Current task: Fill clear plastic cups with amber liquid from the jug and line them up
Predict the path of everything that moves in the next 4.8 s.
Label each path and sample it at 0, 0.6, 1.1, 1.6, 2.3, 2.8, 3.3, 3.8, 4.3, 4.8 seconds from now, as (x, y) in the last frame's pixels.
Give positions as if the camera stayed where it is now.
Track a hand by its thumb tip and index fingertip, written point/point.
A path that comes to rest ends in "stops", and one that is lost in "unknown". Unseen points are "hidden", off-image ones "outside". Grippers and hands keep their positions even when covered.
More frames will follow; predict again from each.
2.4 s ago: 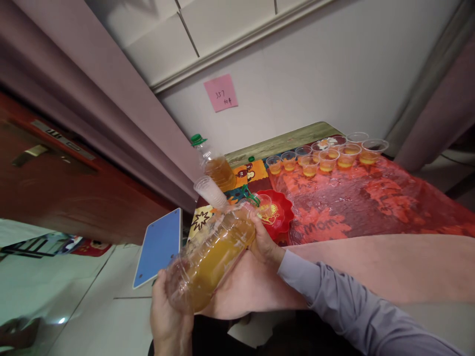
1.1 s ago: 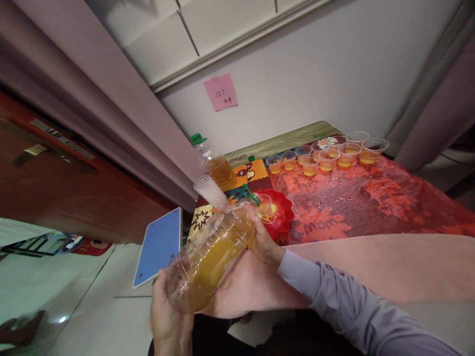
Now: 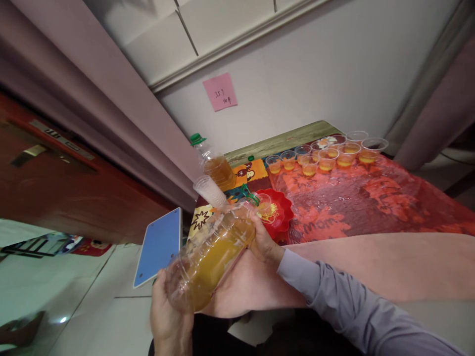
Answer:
clear plastic cup: (264, 206) (264, 206) (264, 206) (264, 206) (261, 206) (289, 169) (291, 169) stops
left hand: (164, 266)/(179, 261) (170, 268)/(185, 259) (180, 274)/(186, 259) (214, 278)/(180, 251) (215, 275)/(180, 250) (216, 275)/(182, 251) (215, 274)/(179, 252) (213, 278)/(176, 259) (214, 278)/(177, 258) (221, 270)/(183, 247)
right hand: (251, 210)/(233, 212) (250, 211)/(234, 209) (238, 234)/(230, 215) (225, 252)/(225, 212) (260, 209)/(257, 194) (282, 171)/(289, 162) (285, 169)/(295, 160) (239, 208)/(234, 202) (220, 228)/(219, 226) (269, 211)/(270, 212)

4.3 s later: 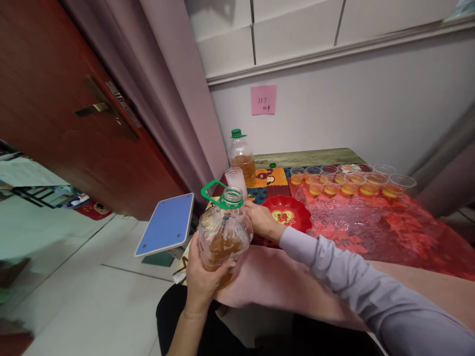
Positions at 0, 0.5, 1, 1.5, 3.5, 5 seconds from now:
open plastic jug with green handle: (225, 237) (234, 233) (235, 233) (239, 230) (235, 240) (231, 242)
left hand: (232, 259)/(198, 231) (240, 253)/(206, 223) (243, 252)/(210, 221) (246, 247)/(212, 220) (196, 240)/(203, 236) (197, 233)/(202, 232)
right hand: (240, 216)/(237, 215) (288, 214)/(287, 216) (283, 210)/(283, 199) (273, 218)/(254, 196) (274, 211)/(259, 203) unknown

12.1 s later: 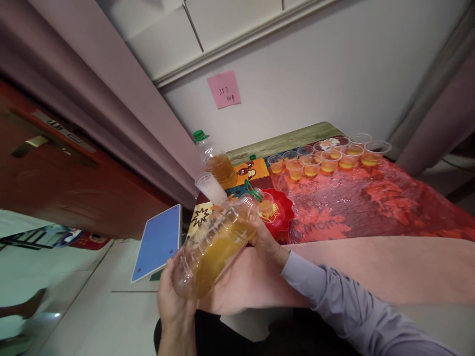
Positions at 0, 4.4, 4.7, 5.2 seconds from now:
open plastic jug with green handle: (217, 247) (209, 247) (207, 247) (203, 243)
clear plastic cup: hidden (201, 176) (256, 199) (266, 207)
left hand: (172, 255)/(182, 251) (201, 279)/(191, 257) (201, 276)/(194, 257) (202, 274)/(194, 257)
right hand: (250, 214)/(238, 208) (202, 179)/(203, 181) (258, 201)/(260, 204) (270, 211)/(265, 203)

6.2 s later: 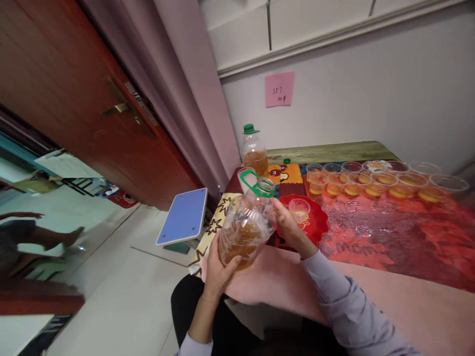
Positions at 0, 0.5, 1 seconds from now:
open plastic jug with green handle: (247, 226) (255, 231) (250, 232)
left hand: (238, 255)/(221, 231) (214, 241)/(227, 231) (203, 240)/(217, 232)
right hand: (278, 215)/(259, 196) (291, 203)/(269, 191) (294, 205)/(272, 192)

